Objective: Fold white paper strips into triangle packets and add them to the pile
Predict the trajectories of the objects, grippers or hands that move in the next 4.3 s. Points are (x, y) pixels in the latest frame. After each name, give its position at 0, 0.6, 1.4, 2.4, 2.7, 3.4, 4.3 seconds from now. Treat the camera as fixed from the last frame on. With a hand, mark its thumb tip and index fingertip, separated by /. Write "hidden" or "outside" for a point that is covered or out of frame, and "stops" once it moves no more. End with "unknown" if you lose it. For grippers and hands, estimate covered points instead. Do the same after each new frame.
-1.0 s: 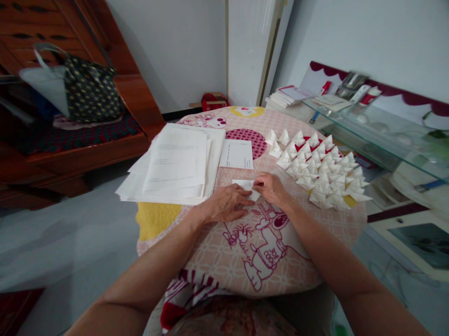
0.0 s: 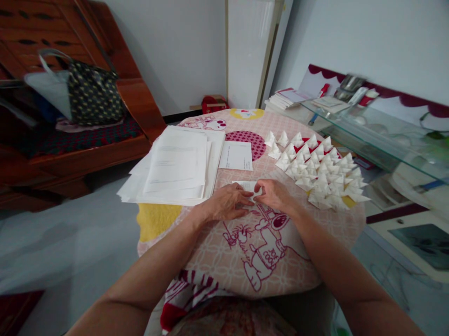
right hand: (256, 197)/(255, 193) (267, 185)/(265, 185) (267, 189)/(264, 184) (263, 186)/(271, 191) (264, 183)/(269, 189) (265, 179)/(267, 183) (266, 184)/(263, 180)

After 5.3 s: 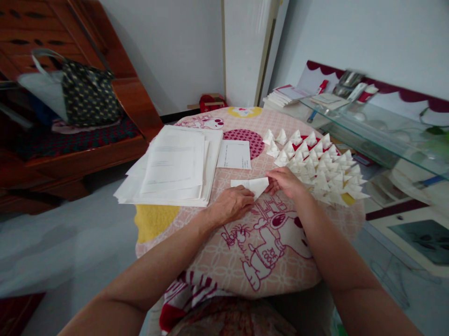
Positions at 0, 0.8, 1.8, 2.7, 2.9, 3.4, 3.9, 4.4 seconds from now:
left hand: (252, 206)/(248, 210) (253, 206)/(248, 210) (251, 206)/(256, 205) (249, 206)/(255, 202) (247, 203)/(250, 204) (239, 187)/(243, 185) (242, 195)/(250, 192) (242, 197)/(249, 196)
right hand: (260, 174)/(264, 181) (259, 177)/(260, 183) (262, 183)/(264, 188) (262, 189)/(259, 196) (262, 191)/(260, 198) (262, 193)/(260, 199) (263, 189)/(255, 192) (255, 187)/(254, 190)

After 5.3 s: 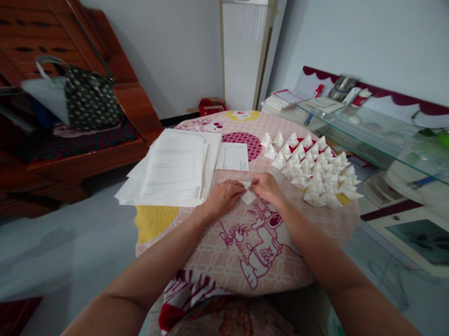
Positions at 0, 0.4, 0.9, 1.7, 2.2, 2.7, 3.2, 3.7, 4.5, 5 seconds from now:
folded white paper: (248, 193) (248, 194) (246, 191) (249, 192) (252, 190) (252, 182) (249, 190) stops
left hand: (241, 193)/(246, 194) (244, 185)/(241, 185) (232, 187)/(238, 185) (239, 190)/(239, 185) (244, 188)/(242, 185) (242, 187)/(247, 180) (234, 190)/(242, 192) (235, 196)/(239, 197) (226, 196)/(228, 198) (238, 193)/(237, 196)
right hand: (251, 188)/(251, 189) (251, 189)/(251, 190) (251, 189)/(252, 190) (257, 192)/(258, 191) (260, 185)/(260, 179) (260, 181)/(263, 181) (261, 191)/(256, 192) (259, 195)/(256, 200) (259, 194)/(259, 198) (259, 193)/(260, 198)

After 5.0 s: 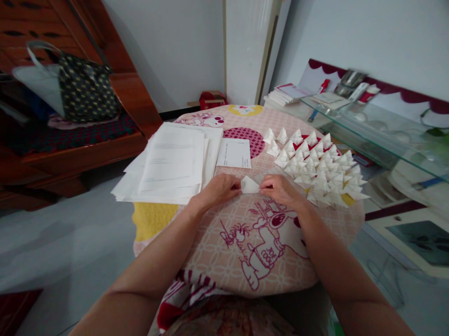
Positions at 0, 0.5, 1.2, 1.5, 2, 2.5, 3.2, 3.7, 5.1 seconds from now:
left hand: (239, 191)/(238, 194) (237, 187)/(234, 190) (236, 188)/(233, 190) (236, 188)/(234, 190) (239, 188)/(247, 191) (239, 192)/(254, 194) (242, 192)/(254, 194) (241, 192)/(254, 194) (247, 183)/(241, 185)
right hand: (261, 191)/(262, 197) (262, 187)/(262, 191) (260, 188)/(261, 190) (260, 187)/(261, 189) (261, 186)/(262, 189) (261, 186)/(263, 188) (268, 187)/(263, 182) (257, 187)/(251, 186) (257, 187)/(257, 182)

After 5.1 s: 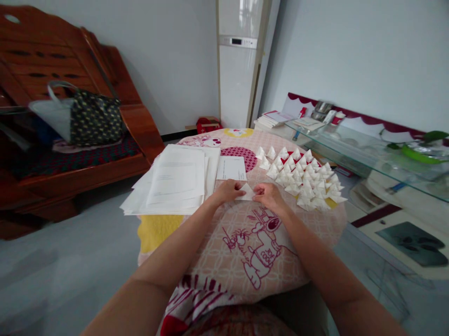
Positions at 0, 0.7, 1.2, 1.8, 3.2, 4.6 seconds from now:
folded white paper: (247, 192) (249, 186) (252, 183) (250, 183) (250, 189) (252, 191)
left hand: (244, 193)/(238, 195) (249, 196)/(247, 187) (241, 194)/(242, 185) (245, 190)/(242, 184) (247, 187)/(247, 176) (249, 187)/(250, 180)
right hand: (253, 197)/(252, 193) (252, 192)/(255, 194) (257, 187)/(261, 191) (254, 191)/(256, 195) stops

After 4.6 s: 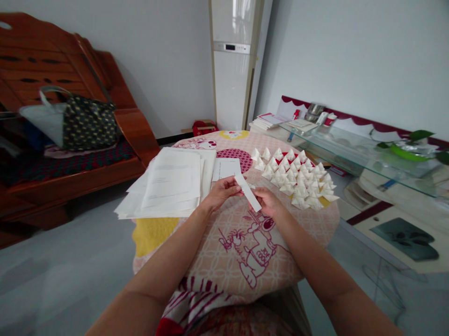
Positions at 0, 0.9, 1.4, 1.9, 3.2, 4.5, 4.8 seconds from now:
left hand: (244, 188)/(246, 181) (245, 188)/(247, 179) (244, 189)/(248, 178) (245, 189)/(248, 178) (244, 187)/(246, 179) (243, 184)/(238, 190) (247, 191)/(243, 194)
right hand: (249, 190)/(248, 197) (249, 190)/(249, 196) (248, 189)/(249, 195) (249, 189)/(249, 196) (247, 188)/(249, 194) (257, 178)/(247, 193) (250, 186)/(247, 194)

